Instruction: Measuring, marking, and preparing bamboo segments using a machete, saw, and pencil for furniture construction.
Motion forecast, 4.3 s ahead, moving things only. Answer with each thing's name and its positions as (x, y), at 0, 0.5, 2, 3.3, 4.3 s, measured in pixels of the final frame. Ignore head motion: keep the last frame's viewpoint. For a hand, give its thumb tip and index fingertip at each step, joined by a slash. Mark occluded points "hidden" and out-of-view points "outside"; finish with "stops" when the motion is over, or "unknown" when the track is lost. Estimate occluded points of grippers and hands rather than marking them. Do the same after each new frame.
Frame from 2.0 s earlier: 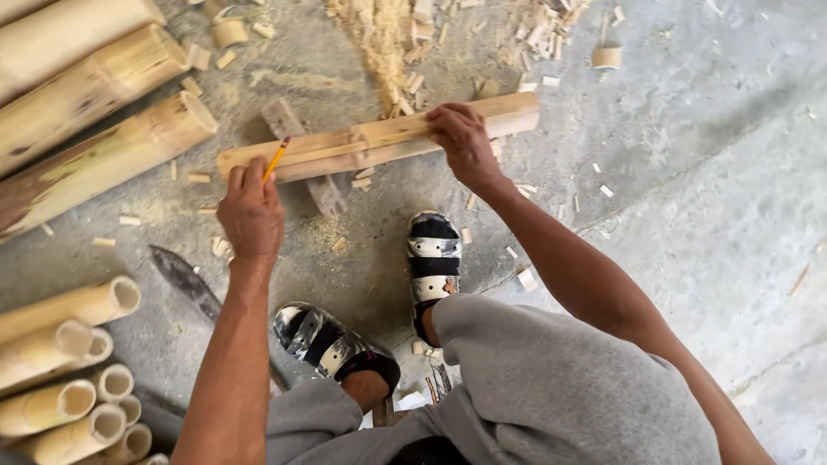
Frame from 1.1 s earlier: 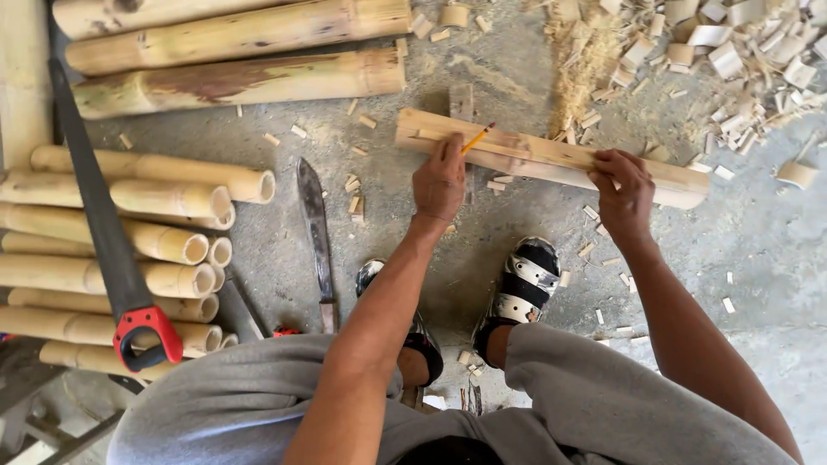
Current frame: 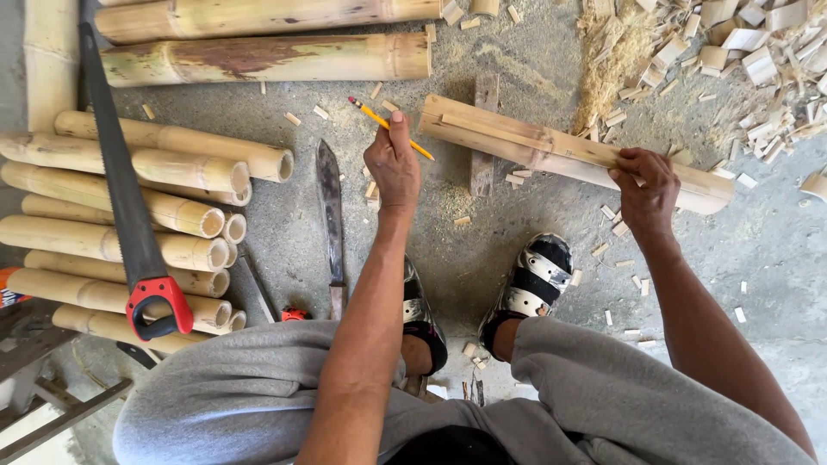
pale bamboo segment: (575, 156) (578, 155) (572, 148) (559, 151) (573, 178)
yellow pencil: (390, 128) (415, 137) (769, 133) (756, 167) (311, 265)
thin bamboo strip: (569, 150) (571, 149) (565, 150) (552, 155) (305, 236)
left hand: (400, 118)/(412, 122) (433, 125)/(433, 122) (754, 168)/(742, 162) (751, 166)/(747, 160) (304, 253)/(294, 248)
right hand: (612, 168)/(618, 166) (613, 166)/(618, 161) (612, 163)/(624, 156) (601, 161)/(606, 159) (560, 197)/(563, 154)

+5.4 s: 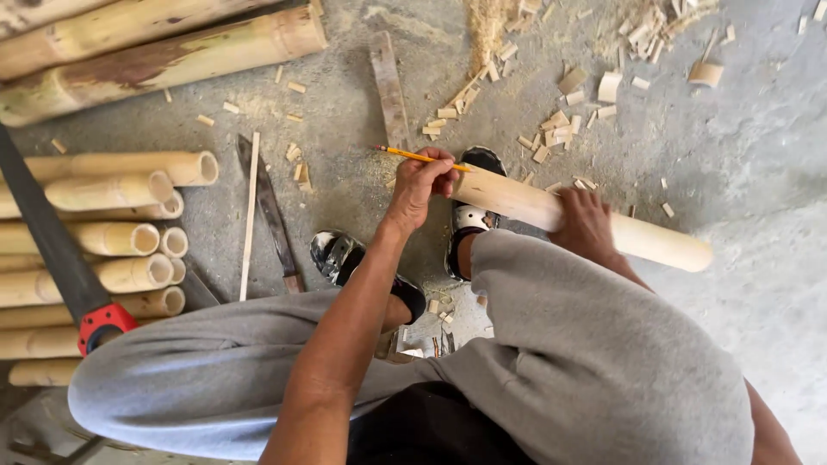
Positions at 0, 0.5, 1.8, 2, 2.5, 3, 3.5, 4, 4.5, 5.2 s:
pale bamboo segment: (581, 221) (581, 230) (580, 229) (583, 225) (588, 229) (588, 228) (596, 218) (576, 242) (575, 239) (580, 233)
yellow pencil: (424, 158) (438, 165) (437, 170) (436, 171) (442, 172) (436, 177) (432, 191) (438, 168) (440, 163) (439, 158)
left hand: (448, 162)/(448, 163) (461, 170)/(459, 170) (463, 177)/(463, 177) (463, 181)/(463, 180) (468, 183)/(467, 181) (465, 185)/(465, 186) (460, 198)/(459, 197) (467, 175)/(465, 175) (468, 172)/(467, 173) (468, 166)/(467, 167)
right hand: (546, 236)/(557, 195) (528, 241)/(536, 201) (527, 242)/(531, 202) (532, 239)/(530, 202) (524, 240)/(524, 196) (519, 239)/(525, 203) (522, 226)/(533, 184) (518, 238)/(523, 205) (517, 237)/(519, 204) (500, 239)/(516, 193)

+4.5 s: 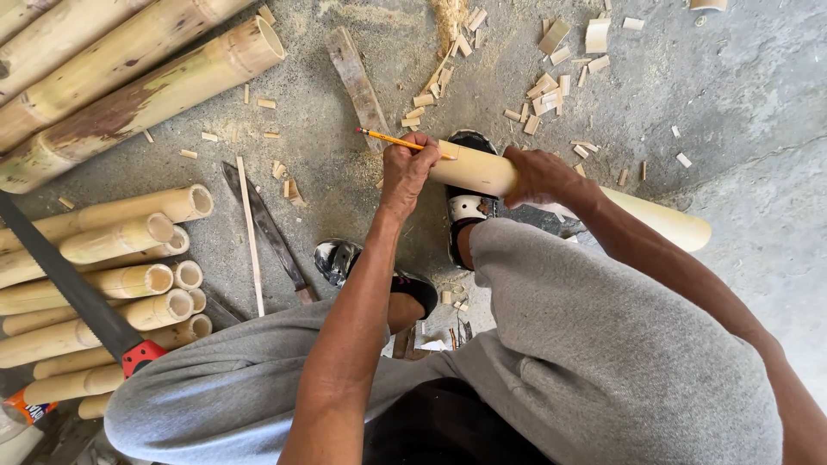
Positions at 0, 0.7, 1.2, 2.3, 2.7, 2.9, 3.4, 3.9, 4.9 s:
pale bamboo segment: (570, 196) (574, 190) (579, 188) (590, 181) (590, 177) (601, 128) (602, 158) (576, 202) (582, 198)
yellow pencil: (406, 143) (402, 139) (406, 145) (411, 154) (398, 169) (351, 173) (410, 152) stops
left hand: (437, 148)/(438, 149) (434, 142)/(434, 144) (439, 149)/(440, 152) (443, 158)/(443, 160) (429, 171)/(429, 173) (384, 163)/(385, 161) (424, 136)/(430, 117) (430, 142)/(435, 130) (438, 159)/(437, 159)
right hand: (508, 205)/(505, 169) (489, 211)/(499, 158) (500, 207)/(500, 160) (497, 201)/(502, 155) (526, 200)/(524, 152) (572, 158)/(592, 102) (659, 124)/(636, 132) (518, 214)/(532, 176) (509, 210)/(515, 167)

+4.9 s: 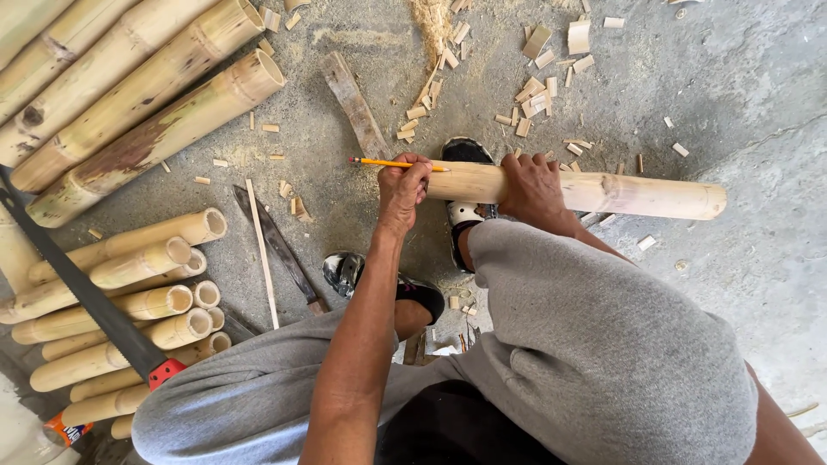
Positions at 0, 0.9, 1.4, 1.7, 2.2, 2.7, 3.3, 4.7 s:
pale bamboo segment: (575, 191) (581, 183) (582, 185) (578, 188) (584, 183) (583, 181) (590, 167) (581, 174)
right hand: (504, 209)/(507, 167) (512, 205)/(505, 165) (504, 209)/(504, 162) (504, 211)/(504, 166) (507, 207)/(501, 158) (493, 209)/(498, 163) (499, 196)/(503, 150) (500, 196)/(498, 153)

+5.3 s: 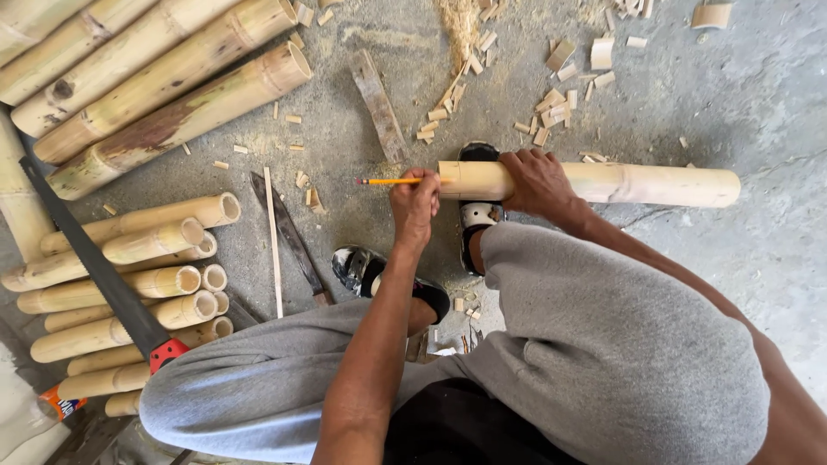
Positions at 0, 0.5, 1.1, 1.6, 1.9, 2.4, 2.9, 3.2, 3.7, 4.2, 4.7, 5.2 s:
pale bamboo segment: (588, 182) (585, 182) (588, 184) (589, 186) (535, 152) (390, 78) (338, 170) (372, 150) (388, 142) stops
yellow pencil: (404, 181) (407, 174) (410, 179) (374, 204) (376, 205) (394, 229) (343, 286) (317, 282) (345, 277) (332, 257) (332, 267) (333, 269)
left hand: (436, 182)/(437, 181) (436, 172)/(437, 177) (438, 177)/(440, 179) (402, 197)/(404, 196) (389, 190)/(392, 179) (411, 210)/(401, 181) (333, 260)/(327, 232) (324, 262)/(322, 226) (389, 255)/(390, 247) (387, 248)/(390, 249) (389, 258)/(391, 263) (389, 259)/(393, 265)
right hand: (502, 206)/(504, 160) (497, 211)/(500, 166) (501, 211)/(500, 167) (612, 210)/(602, 172) (571, 199)/(583, 162) (416, 105)/(456, 114) (371, 180)/(365, 193) (408, 188)/(389, 198) (437, 183)/(401, 200) stops

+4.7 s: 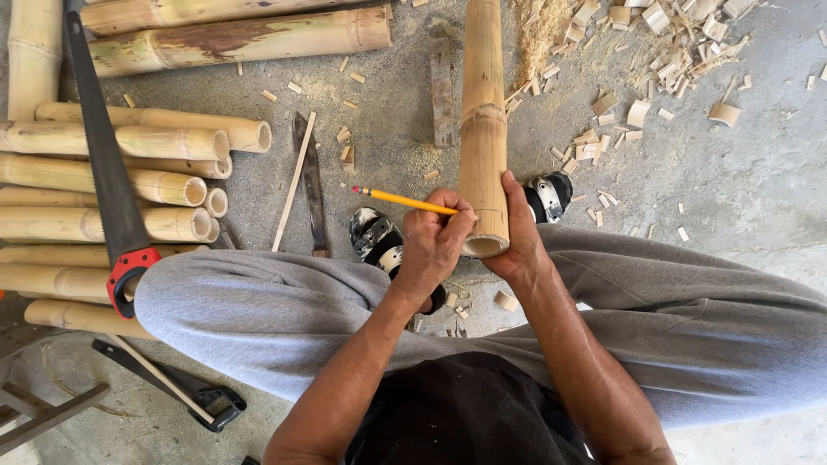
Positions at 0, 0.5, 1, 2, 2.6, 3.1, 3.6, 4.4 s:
pale bamboo segment: (483, 124) (484, 124) (487, 124) (483, 122) (483, 124) (485, 99) (476, 97) (477, 99)
yellow pencil: (412, 203) (411, 206) (410, 219) (438, 207) (436, 189) (443, 282) (442, 268) (440, 266)
left hand: (469, 211)/(467, 217) (467, 213)/(466, 220) (468, 224)/(466, 231) (488, 223)/(481, 228) (482, 214)/(477, 218) (483, 220)/(472, 215) (484, 211)/(474, 206) (480, 216)/(472, 211)
right hand: (512, 174)/(470, 181) (510, 175)/(469, 183) (511, 175)/(469, 184) (497, 176)/(466, 187) (496, 177)/(464, 187) (516, 143)/(476, 151) stops

